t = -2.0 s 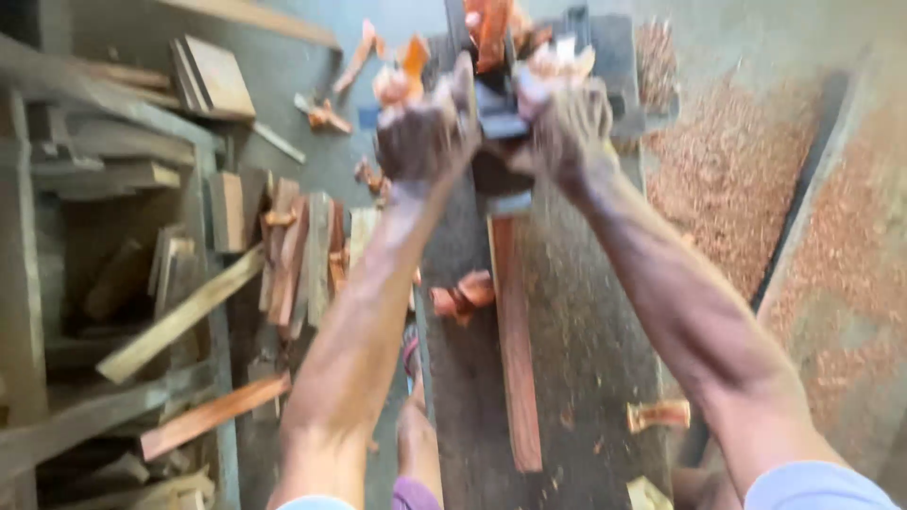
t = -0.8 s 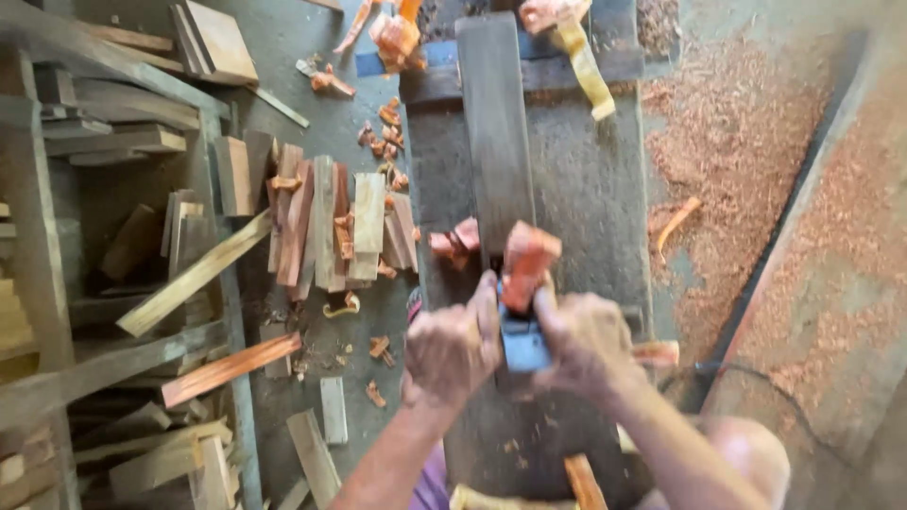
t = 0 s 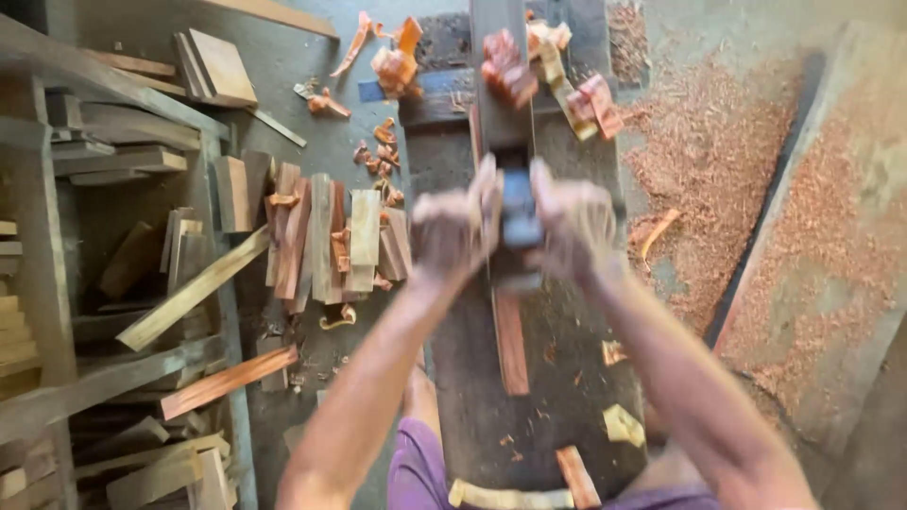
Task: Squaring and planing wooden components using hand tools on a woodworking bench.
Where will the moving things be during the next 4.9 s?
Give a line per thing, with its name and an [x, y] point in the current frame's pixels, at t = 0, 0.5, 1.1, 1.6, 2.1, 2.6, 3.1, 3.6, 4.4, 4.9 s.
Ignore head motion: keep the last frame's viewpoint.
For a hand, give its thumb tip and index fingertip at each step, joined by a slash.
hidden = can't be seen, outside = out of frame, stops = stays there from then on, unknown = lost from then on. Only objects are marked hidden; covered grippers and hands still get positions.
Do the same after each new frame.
long wooden hand plane: [506, 120] [495, 257] [484, 44] [588, 337] [602, 417] [611, 440] [605, 441] [586, 425] [593, 416] [595, 417]
reddish wood strip: [506, 305] [506, 305] [506, 305] [506, 305] [489, 222] [547, 257] [546, 247] [501, 278] [509, 233] [516, 229]
left hand: [496, 188]/[489, 162] [481, 327]/[476, 302] [465, 56]/[459, 67] [580, 361]/[582, 356] [518, 345]/[480, 313] [458, 329]/[568, 326] [442, 311]/[566, 304] [520, 355]/[518, 327] [495, 258]/[507, 274] [513, 255]/[515, 267]
right hand: [521, 249]/[540, 160] [503, 400]/[523, 310] [491, 106]/[515, 86] [606, 475]/[639, 436] outside/[641, 502] outside/[651, 489] outside/[643, 493] outside/[631, 487] outside/[627, 470] outside/[629, 469]

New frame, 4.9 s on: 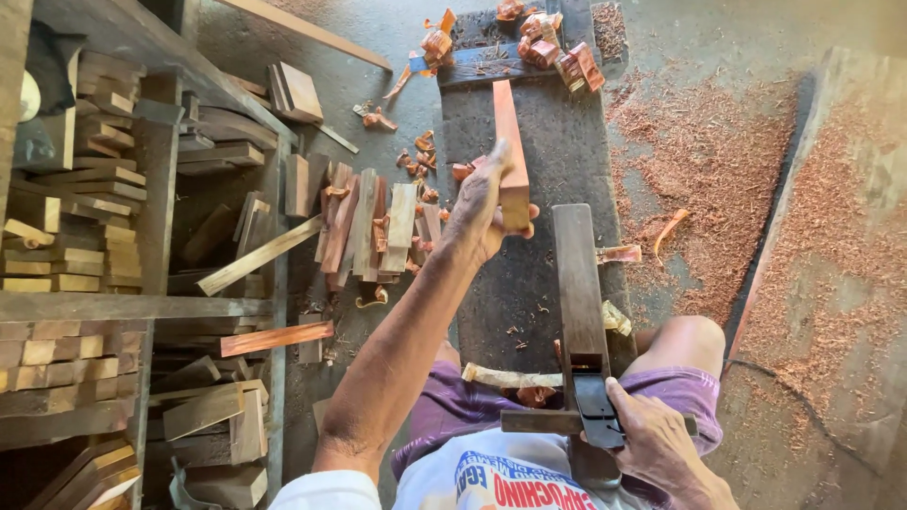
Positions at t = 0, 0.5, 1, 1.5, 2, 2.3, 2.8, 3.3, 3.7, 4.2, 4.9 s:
long wooden hand plane: [584, 344] [592, 370] [587, 332] stops
reddish wood strip: [510, 153] [476, 214] [463, 225] [471, 214] [467, 226] [465, 216] [493, 216] [530, 182] [533, 174] [541, 181] [532, 213]
metal try square: [493, 55] [493, 55] [493, 55] [513, 35] [535, 13] [576, 37] [820, 326] [785, 369] [760, 399] [755, 344] outside
left hand: [501, 143]/[506, 166] [458, 265]/[491, 264] [446, 291]/[484, 305] [444, 282]/[489, 297] [447, 300]/[487, 319] [448, 289]/[481, 301] [482, 262]/[503, 258] [468, 197]/[551, 202] [480, 177]/[556, 183] [535, 191]/[541, 191] [509, 221]/[529, 245]
right hand: [599, 440]/[608, 373] [622, 438]/[624, 427] [606, 58]/[594, 75] [564, 26]/[560, 34] [545, 84]/[555, 53] [575, 81]/[579, 59] [864, 347]/[859, 340] [875, 438]/[859, 434] [800, 417]/[789, 420] [801, 374]/[790, 372] outside

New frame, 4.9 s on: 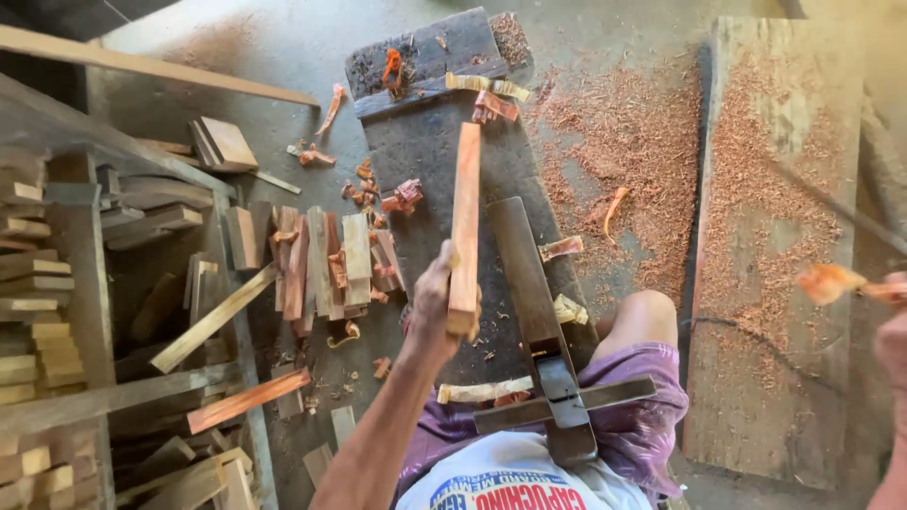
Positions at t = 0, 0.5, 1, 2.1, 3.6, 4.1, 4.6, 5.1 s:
long wooden hand plane: [540, 333] [540, 333] [540, 333] [540, 333] [540, 333] [540, 333] [540, 333] [580, 374]
reddish wood strip: [465, 227] [465, 268] [465, 298] [457, 251] [468, 267] [476, 268] [441, 251] [447, 218]
metal try square: [857, 220] [423, 199] [448, 171] [396, 266] hidden [461, 50] [439, 53] [439, 53]
left hand: [443, 240]/[470, 258] [434, 290]/[466, 313] [431, 334]/[455, 336] [423, 287]/[455, 288] [466, 357]/[461, 349] [470, 365]/[463, 354] [444, 262]/[431, 231] [451, 243]/[463, 233]
right hand: [901, 269]/[889, 272] [506, 237]/[503, 229] [517, 214]/[510, 198] [491, 290]/[472, 287] unknown

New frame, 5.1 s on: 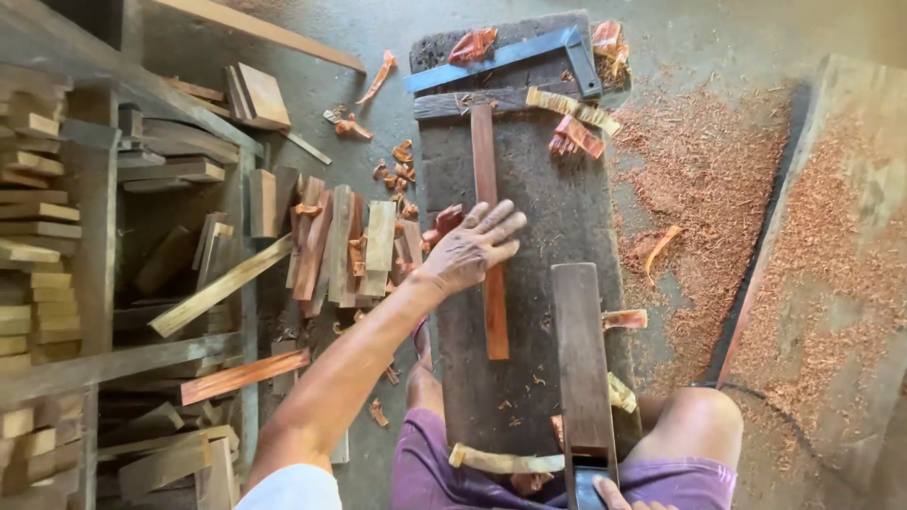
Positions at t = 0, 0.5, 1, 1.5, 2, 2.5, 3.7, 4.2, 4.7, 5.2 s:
long wooden hand plane: [587, 411] [585, 410] [586, 423] [497, 308] [490, 308] [487, 193] [484, 333] [474, 75] [477, 126] [481, 279]
reddish wood strip: [489, 229] [489, 212] [493, 212] [490, 127] stops
left hand: [491, 264]/[506, 255] [511, 308]/[474, 263] [489, 306]/[469, 274] [490, 404]/[474, 357] [473, 376]/[466, 351] [467, 256]/[466, 237] [467, 405]/[464, 377] [460, 96]/[458, 101] [461, 149]/[458, 135] [465, 347]/[464, 322]
right hand: [616, 495]/[602, 467] outside/[602, 449] outside/[621, 465] [510, 431]/[525, 355] [495, 441]/[518, 347] [479, 320]/[512, 234] [495, 470]/[513, 376] [475, 128]/[499, 105] [477, 187]/[497, 144] [492, 410]/[511, 320]

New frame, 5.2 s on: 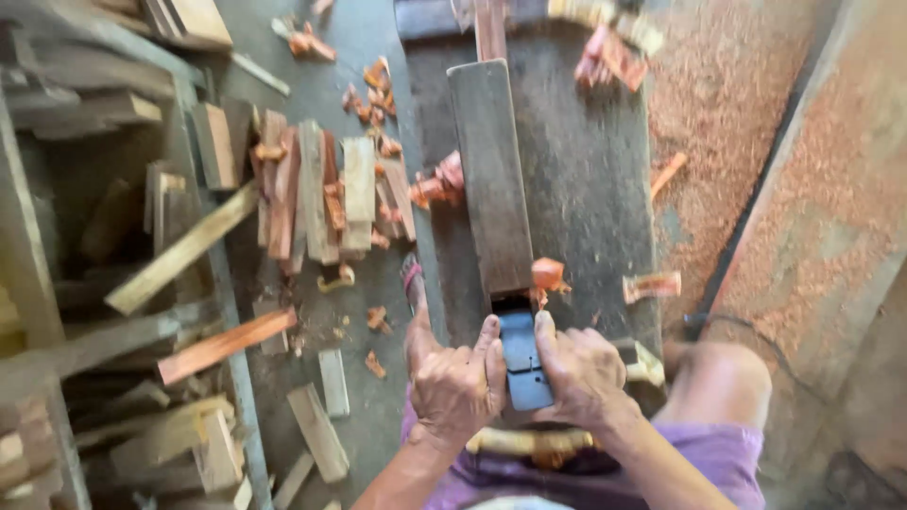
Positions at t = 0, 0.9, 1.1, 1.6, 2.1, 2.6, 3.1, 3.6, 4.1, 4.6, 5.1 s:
long wooden hand plane: [502, 255] [491, 55] [490, 87] [505, 289] [480, 33] [523, 19] [588, 334] [607, 314] stops
reddish wood strip: [490, 35] [490, 35] [490, 35] [490, 35] [490, 35] [490, 35] [501, 221] [493, 213] [494, 283] [584, 455] outside
metal try square: [428, 5] [428, 5] [428, 5] [428, 5] [428, 5] [428, 5] [428, 5] [428, 5] outside [537, 143] [521, 178]
left hand: [495, 340]/[491, 311] [482, 85]/[461, 58] [490, 158]/[465, 120] [500, 364]/[494, 336] [462, 63]/[458, 61] [429, 38]/[432, 14] [480, 214]/[487, 200] [501, 292]/[452, 261] [489, 340]/[477, 285] outside/[544, 416] outside/[556, 440]
right hand: [524, 398]/[542, 302] [481, 156]/[522, 103] [494, 205]/[523, 133] [524, 428]/[541, 327] [500, 125]/[515, 71] [508, 122]/[550, 93] [602, 430]/[602, 389] outside [710, 87]/[718, 80] [610, 206]/[615, 196] [599, 221]/[595, 221]

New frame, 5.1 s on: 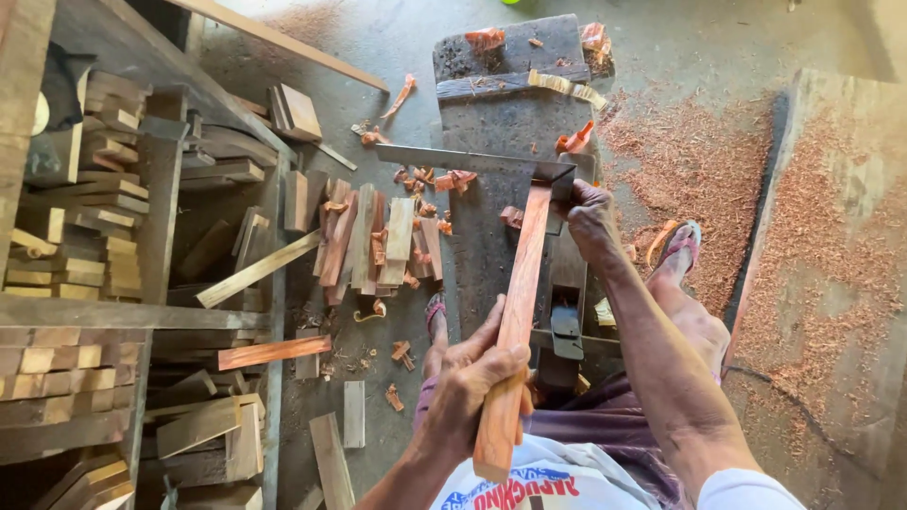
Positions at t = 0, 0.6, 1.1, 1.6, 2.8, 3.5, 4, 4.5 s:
long wooden hand plane: [567, 283] [567, 283] [567, 283] [567, 283] [567, 283] [577, 291] [589, 297] [573, 267]
reddish wood strip: [517, 319] [490, 275] [490, 257] [498, 255] [503, 145] [513, 165] stops
metal try square: [496, 166] [444, 249] [425, 296] [487, 245] [476, 39] [506, 52] stops
left hand: [516, 351]/[504, 297] [481, 273]/[496, 268] [477, 253]/[500, 258] [489, 300]/[492, 293] [495, 268]/[482, 255] [544, 252]/[507, 220] [516, 329]/[513, 329] [561, 326]/[543, 300]
right hand: [557, 203]/[551, 198] [516, 288]/[504, 277] [526, 330]/[515, 317] [572, 290]/[567, 278] [612, 60]/[611, 72] [577, 402]/[588, 337] [586, 394]/[616, 341] [565, 362]/[597, 315]

